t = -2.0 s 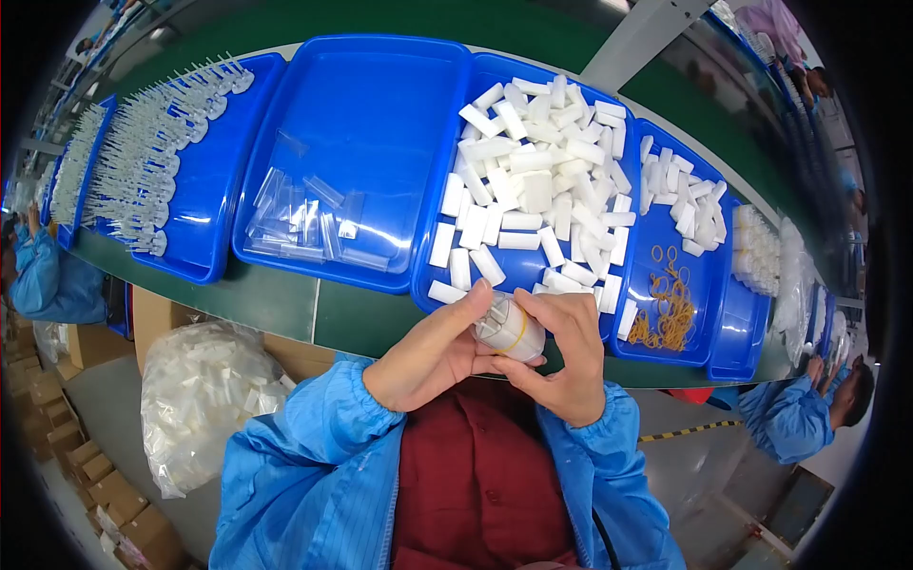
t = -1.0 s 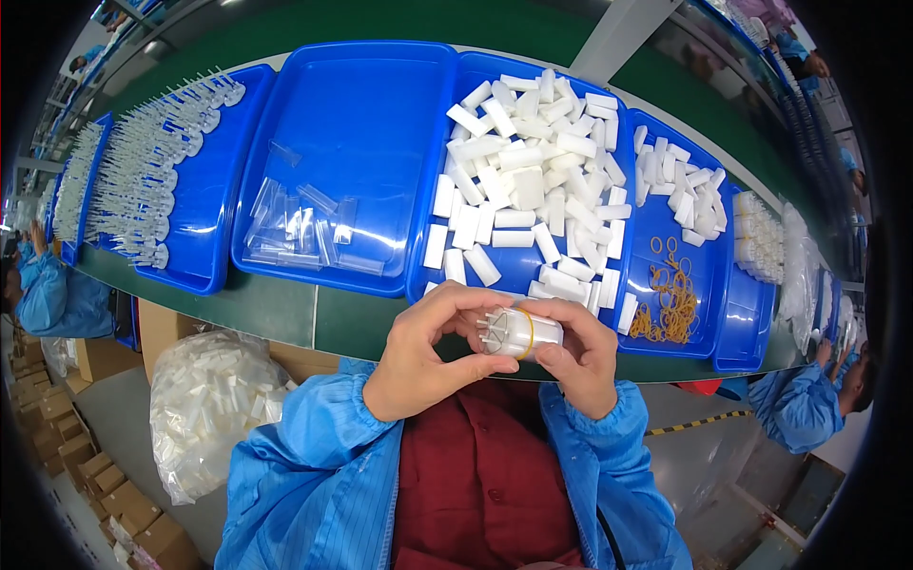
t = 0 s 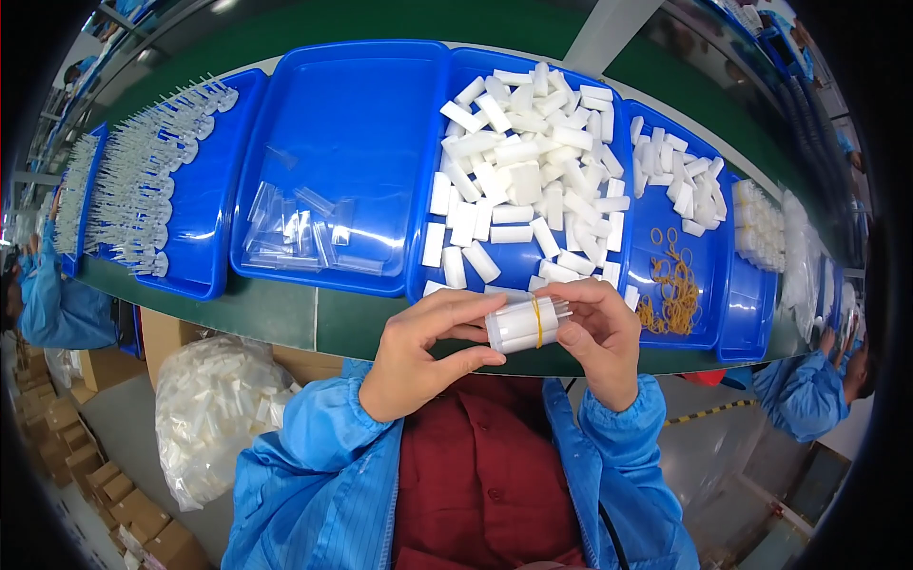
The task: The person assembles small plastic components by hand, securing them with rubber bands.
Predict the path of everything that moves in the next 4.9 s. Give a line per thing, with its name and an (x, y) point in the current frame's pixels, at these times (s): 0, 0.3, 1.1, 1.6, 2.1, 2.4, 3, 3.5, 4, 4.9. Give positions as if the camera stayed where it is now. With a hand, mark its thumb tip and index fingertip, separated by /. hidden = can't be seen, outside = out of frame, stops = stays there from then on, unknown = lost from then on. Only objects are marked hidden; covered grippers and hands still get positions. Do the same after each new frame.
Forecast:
white bundle with rubber band: (524, 323) (538, 322) (770, 297) (778, 288) stops
pronged plastic base: hidden hidden hidden hidden hidden hidden (198, 154) (244, 193) (526, 318) (508, 318)
white plastic block: hidden hidden hidden hidden hidden hidden hidden hidden (602, 251) (536, 315)
left hand: (495, 356)/(503, 296) (513, 352)/(522, 292) (475, 311)/(479, 286) (472, 311)/(480, 288) (374, 262)/(374, 237) (225, 193)/(224, 186) (192, 165)/(188, 153) (249, 221)/(232, 205) (512, 344)/(510, 316) (500, 339)/(496, 314)
right hand: (555, 327)/(555, 287) (565, 329)/(571, 290) (772, 293)/(782, 290) (790, 287)/(801, 283) (613, 217)/(606, 195) (620, 229)/(609, 205) (701, 224)/(701, 216) (692, 246)/(690, 232) (622, 249)/(610, 221) (557, 306)/(553, 282)

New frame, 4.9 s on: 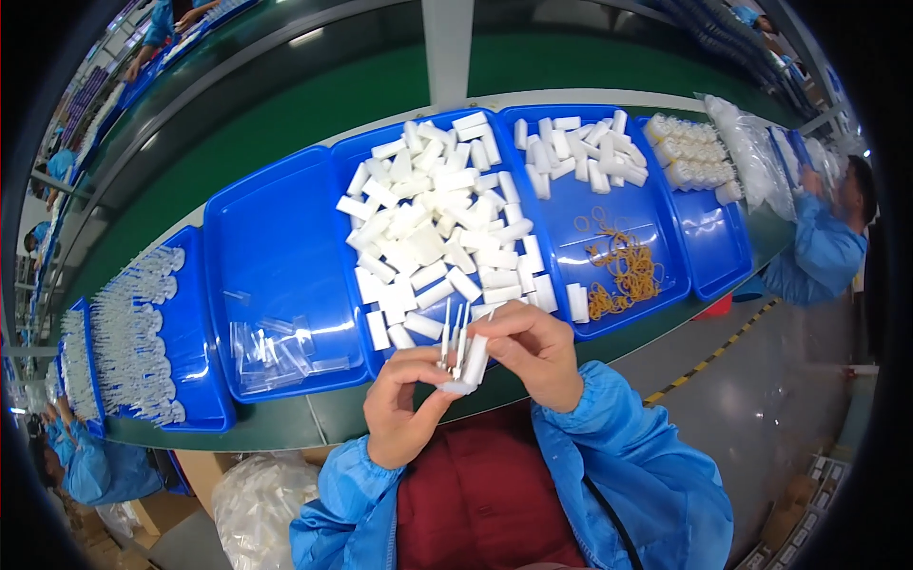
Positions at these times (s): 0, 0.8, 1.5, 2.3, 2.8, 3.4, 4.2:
white plastic block: (475, 361) (478, 353) (486, 352) (473, 348) (455, 344) (476, 351) (474, 354)
white plastic block: hidden (606, 175) (545, 255) (487, 347) (466, 347) (485, 353) (482, 355)
white plastic block: hidden hidden (556, 209) (556, 209) (556, 209) (510, 268) (484, 307)
left hand: (460, 389)/(442, 373) (462, 389)/(456, 365) (465, 393)/(473, 369) (469, 398)/(481, 377) (455, 383)/(453, 368) (457, 393)/(476, 372) (453, 401)/(477, 378)
right hand: (492, 345)/(479, 327) (609, 174)/(619, 169) (539, 266)/(534, 229) (482, 325)/(485, 316) (549, 247)/(537, 235) (517, 261)/(517, 237) (490, 274)/(491, 268)

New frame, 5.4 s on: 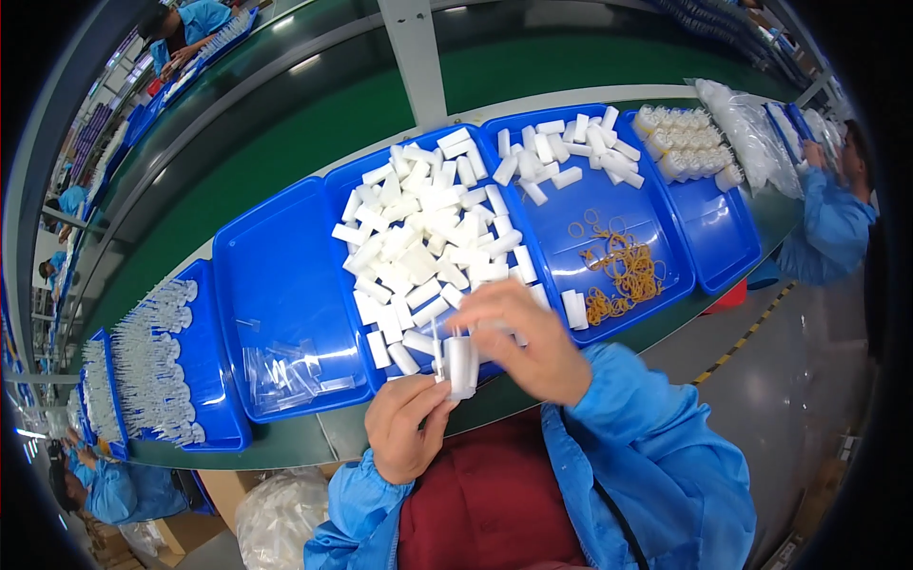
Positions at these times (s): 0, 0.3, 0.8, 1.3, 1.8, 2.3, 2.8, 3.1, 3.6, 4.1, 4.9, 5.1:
pronged plastic base: (452, 379) (455, 376) (454, 373) (456, 376) (473, 389) (461, 380) (455, 382) (456, 376) (474, 382) (462, 382) (453, 376) (449, 370)
white plastic block: (461, 365) (464, 364) (461, 361) (462, 365) (487, 379) hidden hidden hidden hidden hidden hidden hidden
white plastic block: (566, 177) (571, 180) (574, 211) (578, 190) (480, 313) (472, 363) (469, 369) (467, 366) (492, 373) hidden hidden hidden
white plastic block: hidden hidden hidden hidden hidden hidden hidden (564, 195) (495, 294) (479, 341) hidden hidden
left hand: (453, 398)/(445, 383) (455, 396)/(449, 382) (454, 399)/(463, 381) (447, 408)/(462, 388) (460, 424)/(485, 407) (455, 408)/(457, 388) (449, 405)/(442, 388) (451, 400)/(451, 385) (460, 416)/(483, 396) (450, 416)/(473, 396) (454, 403)/(433, 379) (449, 402)/(429, 382)
right hand: (478, 336)/(464, 321) (590, 182)/(579, 170) (594, 189)/(584, 174) (588, 200)/(579, 184) (493, 311)/(477, 277) (484, 364)/(475, 338) (541, 212)/(534, 201) (569, 196)/(564, 180) (498, 283)/(496, 255) (481, 325)/(484, 308) (471, 393)/(463, 374) (468, 394)/(455, 374)

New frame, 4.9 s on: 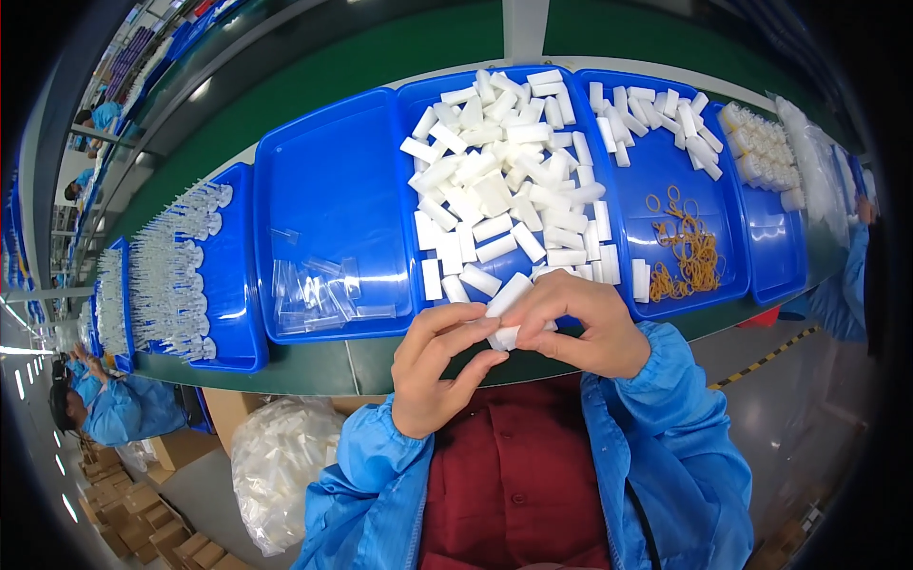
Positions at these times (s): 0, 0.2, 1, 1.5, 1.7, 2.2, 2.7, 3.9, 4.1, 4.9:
pronged plastic base: (511, 322) (508, 315) (499, 325) (339, 323) (317, 327) (338, 332) (400, 325) (421, 331) (425, 330) (437, 322)
clear plastic strip: (284, 235) (284, 235) (284, 235) (284, 235) (284, 235) (314, 234) (430, 306) (460, 315) (462, 313) (445, 314)
left hand: (502, 353)/(490, 321) (496, 350)/(485, 324) (511, 354)/(506, 323) (365, 334)/(333, 321) (337, 340)/(311, 329) (356, 351)/(335, 335) (411, 343)/(398, 323) (431, 338)/(425, 323) (437, 339)/(430, 325) (427, 351)/(415, 316)
right hand: (526, 345)/(523, 321) (524, 345)/(516, 320) (517, 352)/(526, 325) (402, 225)/(390, 211) (297, 227)/(290, 213) (324, 247)/(317, 204) (428, 315)/(445, 270) (452, 328)/(473, 289) (456, 324)/(478, 286) (474, 292)/(480, 265)

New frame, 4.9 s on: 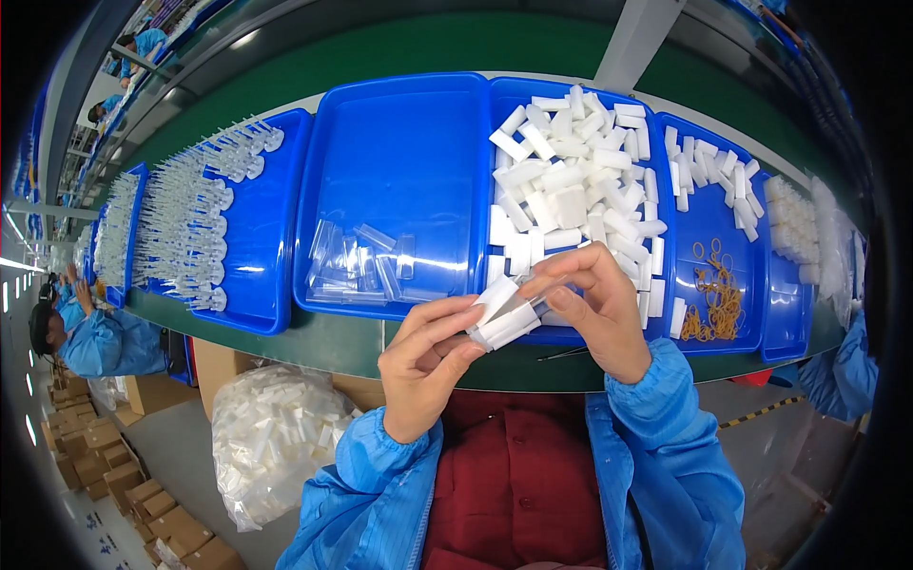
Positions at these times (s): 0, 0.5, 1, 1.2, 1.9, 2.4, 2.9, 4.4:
pronged plastic base: (499, 318) (509, 325) (480, 329) (400, 308) (433, 322) (476, 326) (480, 332) (474, 348)
clear plastic strip: (375, 237) (375, 237) (375, 237) (375, 237) (486, 261) (523, 298) (509, 323) hidden
left hand: (481, 346)/(479, 308) (495, 359)/(479, 317) (482, 353)/(474, 322) (419, 333)/(402, 308) (439, 345)/(426, 319) (480, 351)/(471, 323) (478, 348)/(474, 324) (469, 373)/(468, 333)
right hand: (548, 296)/(553, 271) (528, 338)/(542, 303) (514, 341)/(513, 315) (441, 250)/(434, 235) (479, 250)/(476, 229) (525, 280)/(522, 277) (504, 317)/(509, 304) (480, 373)/(460, 298)

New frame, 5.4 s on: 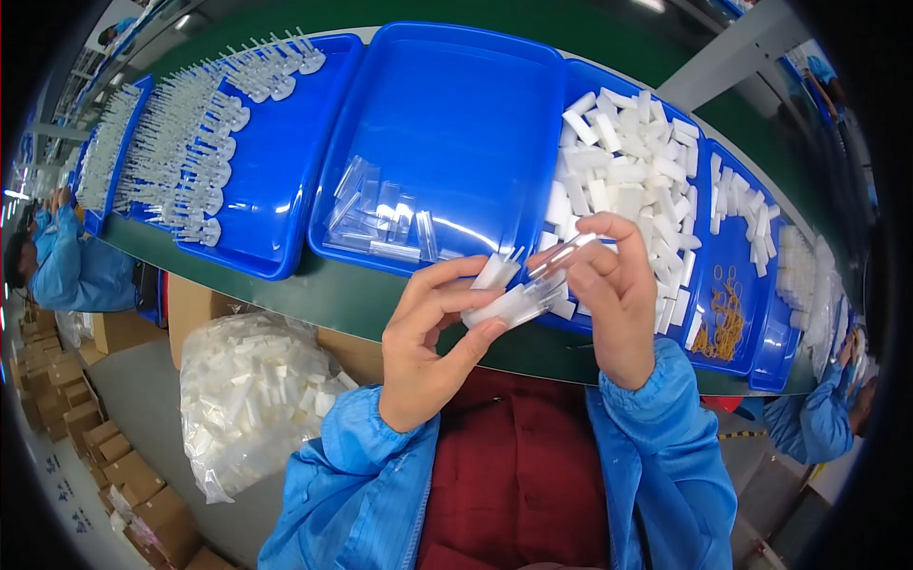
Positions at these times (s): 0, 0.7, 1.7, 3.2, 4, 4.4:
pronged plastic base: (499, 299) (515, 305) (539, 308) (400, 277) (522, 296) hidden
clear plastic strip: (561, 255) (560, 302) (564, 292) hidden hidden hidden
left hand: (500, 322)/(494, 291) (511, 316)/(514, 293) (509, 328)/(520, 299) (400, 301)/(387, 274) (515, 322)/(509, 291) unknown
right hand: (574, 265)/(579, 220) (552, 312)/(582, 275) (587, 301)/(600, 263) (481, 218)/(464, 205) (617, 223)/(598, 193) (616, 242)/(612, 201)

